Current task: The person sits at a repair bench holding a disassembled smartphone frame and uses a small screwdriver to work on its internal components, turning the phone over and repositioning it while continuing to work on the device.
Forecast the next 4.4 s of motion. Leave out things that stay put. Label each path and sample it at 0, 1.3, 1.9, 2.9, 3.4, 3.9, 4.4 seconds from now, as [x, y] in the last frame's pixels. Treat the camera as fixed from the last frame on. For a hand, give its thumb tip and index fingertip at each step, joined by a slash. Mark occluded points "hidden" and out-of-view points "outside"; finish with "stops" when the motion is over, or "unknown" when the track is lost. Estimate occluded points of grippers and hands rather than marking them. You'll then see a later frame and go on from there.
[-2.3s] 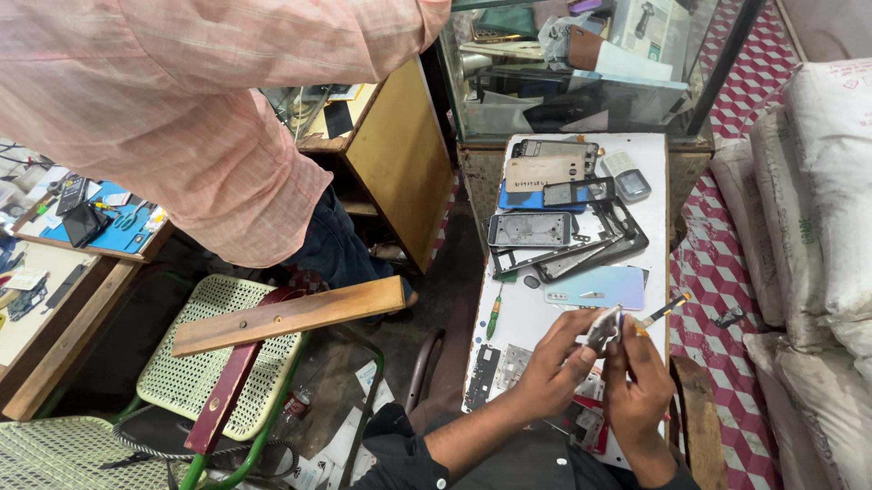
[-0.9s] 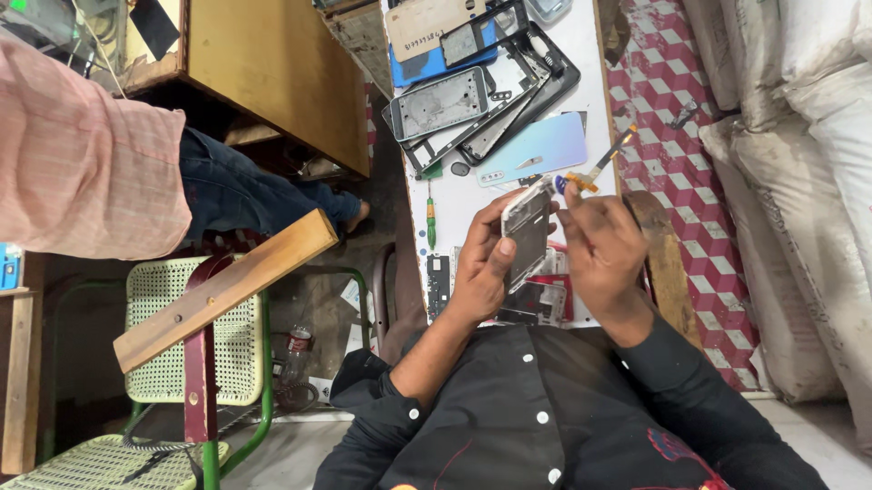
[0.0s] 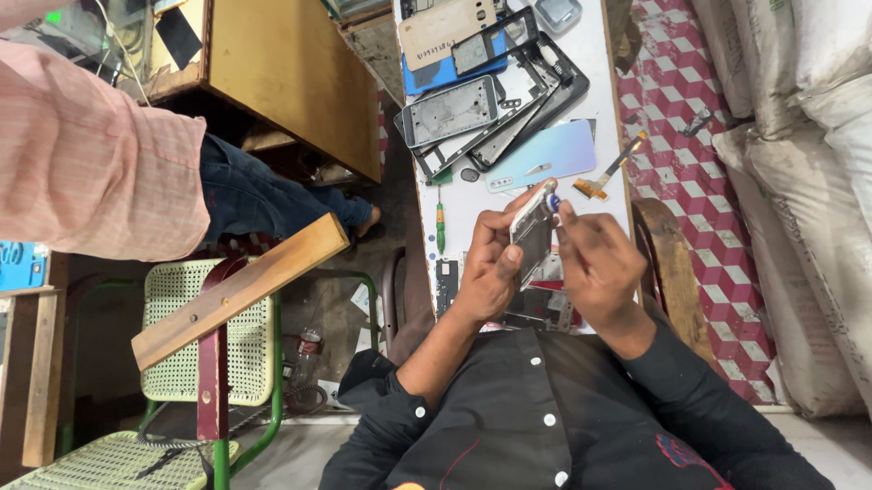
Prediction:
silver smartphone frame: [533, 230] [529, 223] [528, 234] [522, 236] [507, 227] [518, 231] [526, 235]
red toothbrush with blue head: [568, 229] [548, 241] [553, 241] [561, 225] [553, 249] [558, 217] [569, 214]
left hand: [515, 251]/[518, 219] [516, 240]/[525, 184] [521, 245]/[532, 189] [501, 244]/[507, 194] [475, 228]/[485, 186] [487, 225]/[502, 186] [506, 236]/[510, 196]
right hand: [562, 233]/[561, 208] [541, 236]/[532, 208] [544, 244]/[535, 217] [554, 227]/[546, 201] [532, 246]/[520, 230] [552, 218]/[549, 207] [563, 215]/[560, 194]

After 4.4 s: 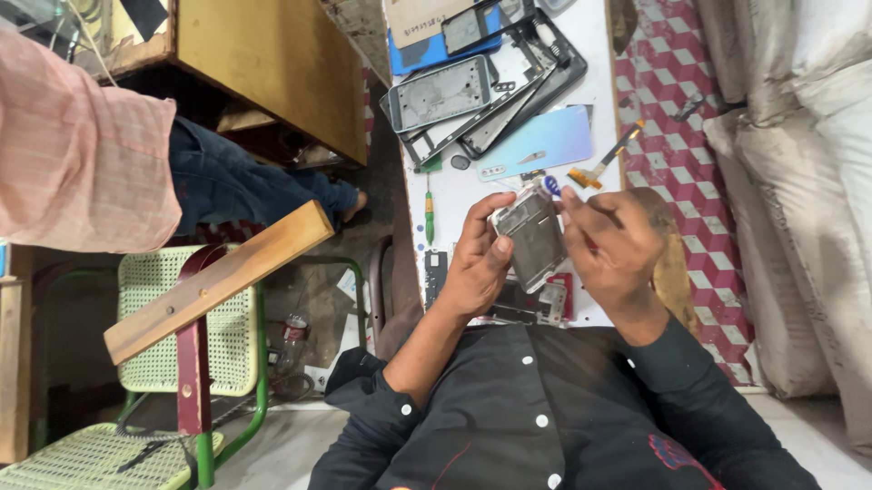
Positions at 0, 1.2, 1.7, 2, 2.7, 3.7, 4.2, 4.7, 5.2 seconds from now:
silver smartphone frame: [530, 237] [519, 212] [514, 210] [505, 213] [509, 211] [513, 223] [493, 219] [507, 218] [534, 204]
red toothbrush with blue head: [576, 215] [553, 234] [557, 204] [556, 216] [552, 218] [562, 226] [556, 249] [556, 238] [570, 224]
left hand: [508, 237]/[512, 193] [504, 231]/[515, 191] [504, 221]/[511, 178] [495, 220]/[502, 179] [501, 219]/[506, 173] [498, 220]/[508, 162] [465, 218]/[475, 157] [493, 218]/[493, 187] [493, 229]/[500, 182]
right hand: [569, 215]/[567, 194] [536, 221]/[539, 229] [540, 209]/[542, 201] [533, 209]/[534, 201] [535, 215]/[534, 194] [541, 221]/[542, 195] [532, 229]/[528, 211] [535, 223]/[533, 198] [556, 210]/[558, 187]

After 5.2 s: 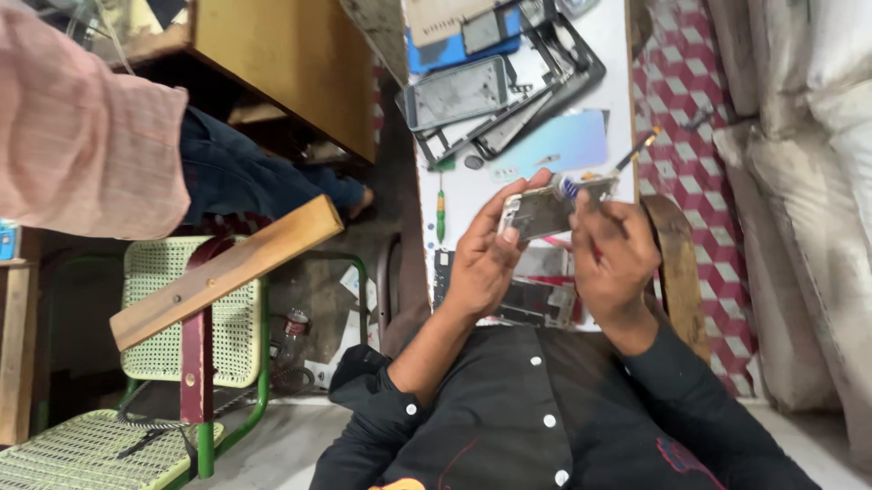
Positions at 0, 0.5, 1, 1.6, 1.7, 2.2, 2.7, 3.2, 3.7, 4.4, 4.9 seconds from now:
silver smartphone frame: [555, 208] [569, 218] [551, 197] [552, 200] [553, 199] [554, 217] [541, 205] [547, 206] [538, 201] [523, 199] [542, 200]
red toothbrush with blue head: [590, 229] [581, 244] [606, 240] [589, 252] [596, 243] [563, 259] [570, 254] [623, 224] [572, 245] [624, 216] [565, 233]
left hand: [513, 231]/[522, 185] [532, 242]/[537, 204] [515, 236]/[532, 216] [511, 240]/[529, 222] [511, 240]/[527, 222] [524, 261]/[527, 215] [512, 251]/[523, 229] [516, 253]/[532, 239] [498, 247]/[521, 226] [470, 220]/[484, 200] [518, 238]/[508, 200]
right hand: [576, 215]/[580, 192] [568, 238]/[569, 218] [588, 225]/[590, 206] [575, 235]/[578, 239] [578, 231]/[578, 220] [552, 253]/[551, 237] [562, 241]/[566, 234] [610, 213]/[612, 197] [565, 231]/[572, 247] [607, 201]/[621, 175] [557, 224]/[554, 208]

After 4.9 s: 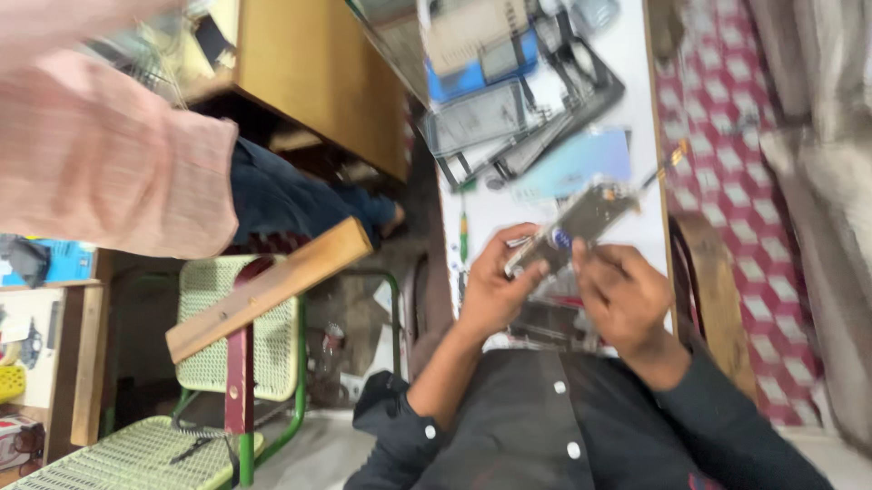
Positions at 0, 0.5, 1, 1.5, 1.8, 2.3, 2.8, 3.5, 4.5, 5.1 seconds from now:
silver smartphone frame: [570, 229] [546, 265] [565, 287] [574, 275] [570, 274] [575, 266] [572, 274] [566, 259] stops
red toothbrush with blue head: [593, 265] [580, 276] [614, 270] [621, 272] [616, 281] [625, 271] [637, 266] [615, 280] [617, 294] [620, 280]
left hand: [544, 268]/[534, 229] [529, 250]/[534, 257] [574, 307]/[560, 211] [578, 297]/[565, 210] [576, 297]/[570, 220] [575, 289]/[571, 223] [580, 308]/[581, 224] [567, 282]/[574, 225] [561, 292]/[582, 231] [566, 286]/[575, 234]
right hand: [584, 255]/[580, 240] [573, 275]/[557, 249] [597, 255]/[595, 226] [599, 259]/[599, 232] [596, 268]/[598, 241] [609, 251]/[615, 221] [617, 252]/[624, 222] [600, 262]/[603, 231] [599, 273]/[603, 249] [601, 262]/[607, 233]

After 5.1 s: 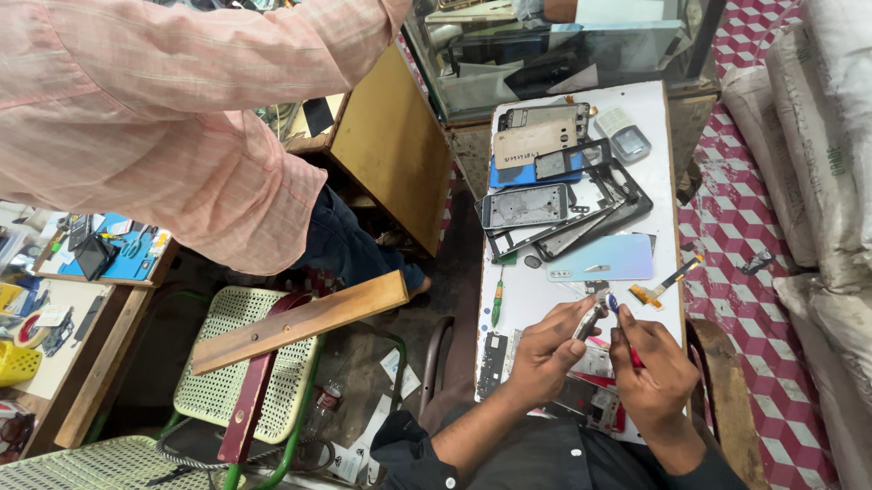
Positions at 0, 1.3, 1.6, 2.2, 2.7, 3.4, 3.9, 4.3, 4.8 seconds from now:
red toothbrush with blue head: [631, 348] [634, 348] [640, 341] [628, 344] [633, 334] [639, 330] [642, 333] [635, 340] [624, 346]

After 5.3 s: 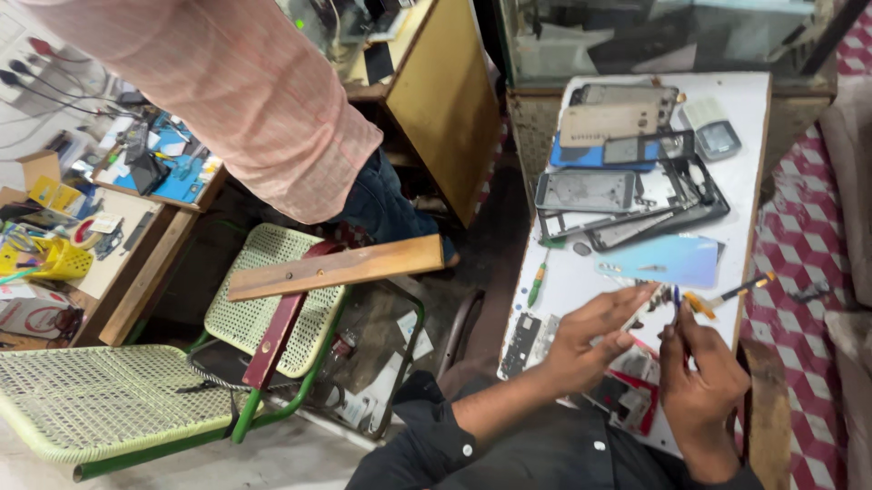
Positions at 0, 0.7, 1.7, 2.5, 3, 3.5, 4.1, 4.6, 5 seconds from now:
red toothbrush with blue head: [683, 340] [674, 359] [680, 333] [670, 331] [678, 335] [683, 344] [674, 339] [686, 327] [666, 344]
left hand: [632, 334]/[648, 292] [615, 336]/[633, 303] [630, 326]/[643, 298] [629, 319]/[644, 291] [631, 321]/[644, 295] [630, 330]/[647, 301] [633, 319]/[645, 293] stops
right hand: [666, 331]/[674, 309] [647, 345]/[652, 326] [665, 329]/[670, 310] [661, 328]/[669, 309] [667, 328]/[673, 312] [665, 331]/[673, 308] [665, 331]/[670, 309] [673, 330]/[674, 309] [656, 329]/[664, 306]

